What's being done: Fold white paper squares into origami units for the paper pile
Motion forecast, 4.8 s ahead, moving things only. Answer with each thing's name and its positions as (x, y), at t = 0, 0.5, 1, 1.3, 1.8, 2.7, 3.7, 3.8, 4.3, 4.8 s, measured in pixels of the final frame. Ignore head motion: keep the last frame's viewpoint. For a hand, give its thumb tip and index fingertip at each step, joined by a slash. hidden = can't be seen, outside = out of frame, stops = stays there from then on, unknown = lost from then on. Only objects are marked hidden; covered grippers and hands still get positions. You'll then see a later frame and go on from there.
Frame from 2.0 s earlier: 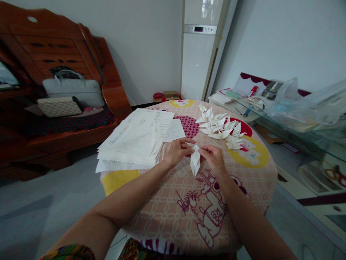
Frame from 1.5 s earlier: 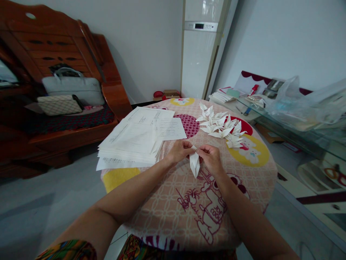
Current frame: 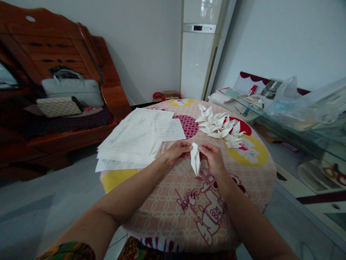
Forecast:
folded white paper origami piece: (195, 159) (194, 160) (194, 159) (195, 159) (194, 158) (196, 158) (195, 155) (195, 154) (196, 153) (197, 150)
left hand: (197, 149)/(194, 151) (196, 149)/(193, 149) (195, 149)/(192, 149) (195, 148)/(192, 149) (196, 147)/(193, 149) (195, 148)/(192, 145) (197, 148)/(196, 146) stops

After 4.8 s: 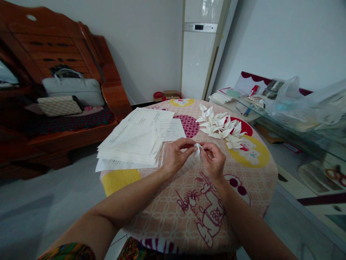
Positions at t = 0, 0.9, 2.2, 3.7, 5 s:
folded white paper origami piece: (197, 151) (196, 149) (196, 148) (197, 161) (197, 160)
right hand: (202, 150)/(201, 149) (203, 153)/(198, 152) (200, 153)/(199, 153) (198, 152)/(202, 147) (197, 154)/(195, 155)

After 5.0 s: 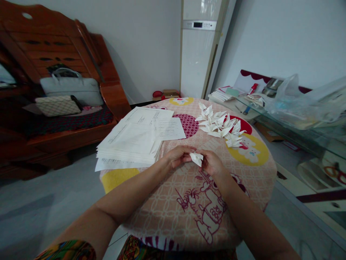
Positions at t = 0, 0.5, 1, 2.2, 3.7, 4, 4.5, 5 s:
folded white paper origami piece: (197, 159) (197, 161) (199, 159) (203, 143) (201, 148) stops
left hand: (195, 153)/(196, 150) (195, 153)/(195, 147) (195, 153)/(195, 149) (196, 150)/(197, 145) (197, 149)/(192, 147) stops
right hand: (196, 152)/(195, 154) (194, 151)/(193, 155) (196, 150)/(196, 155) (202, 146)/(201, 152) (202, 148)/(197, 147) (205, 149)/(199, 150) (204, 149)/(208, 135) (206, 149)/(201, 148)

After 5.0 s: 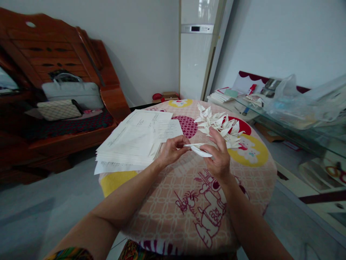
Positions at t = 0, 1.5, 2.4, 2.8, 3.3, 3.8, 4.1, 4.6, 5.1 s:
folded white paper origami piece: (199, 149) (197, 143) (202, 148) (203, 148) (204, 148) (201, 144) (202, 149) (205, 152) (204, 154)
left hand: (192, 148)/(189, 147) (189, 144)/(186, 143) (187, 148)/(191, 145) (188, 149)/(192, 148) (190, 150)/(193, 150) (190, 147)/(188, 147) (197, 153)/(190, 151) (200, 156)/(194, 154) (201, 158)/(194, 156)
right hand: (204, 150)/(199, 149) (210, 149)/(209, 146) (202, 148)/(204, 148) (203, 149)/(205, 148) (205, 149)/(207, 149) (214, 144)/(214, 143) (204, 151)/(204, 142) (203, 152)/(200, 150) (203, 153)/(201, 150)

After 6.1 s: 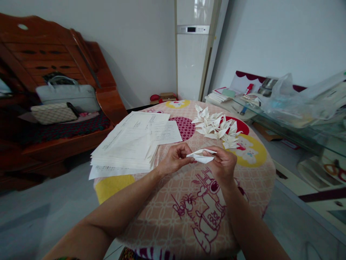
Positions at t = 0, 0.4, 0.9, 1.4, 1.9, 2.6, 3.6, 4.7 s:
folded white paper origami piece: (201, 155) (198, 151) (201, 151) (199, 153) (194, 151) (191, 141) (192, 143) (190, 138)
left hand: (197, 160)/(190, 158) (195, 159)/(189, 155) (199, 161)/(191, 156) (200, 159)/(194, 161) (198, 155)/(194, 160) (192, 143)/(189, 149) (191, 148)/(187, 150) (188, 140)/(186, 149)
right hand: (203, 154)/(202, 152) (197, 156)/(193, 154) (201, 150)/(199, 153) (198, 151)/(198, 155) (195, 149)/(195, 154) (191, 140)/(191, 144) (196, 138)/(197, 148) (189, 143)/(193, 151)

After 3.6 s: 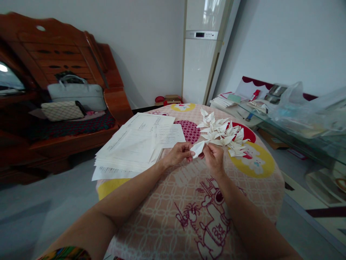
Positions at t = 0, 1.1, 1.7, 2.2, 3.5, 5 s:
left hand: (197, 154)/(192, 155) (194, 145)/(191, 154) (193, 147)/(190, 152) (193, 148)/(191, 155) (196, 147)/(196, 147) (194, 147)/(195, 152)
right hand: (203, 144)/(203, 155) (195, 149)/(198, 157) (205, 141)/(199, 150) (206, 141)/(201, 150) (199, 148)/(196, 152) (201, 144)/(197, 152)

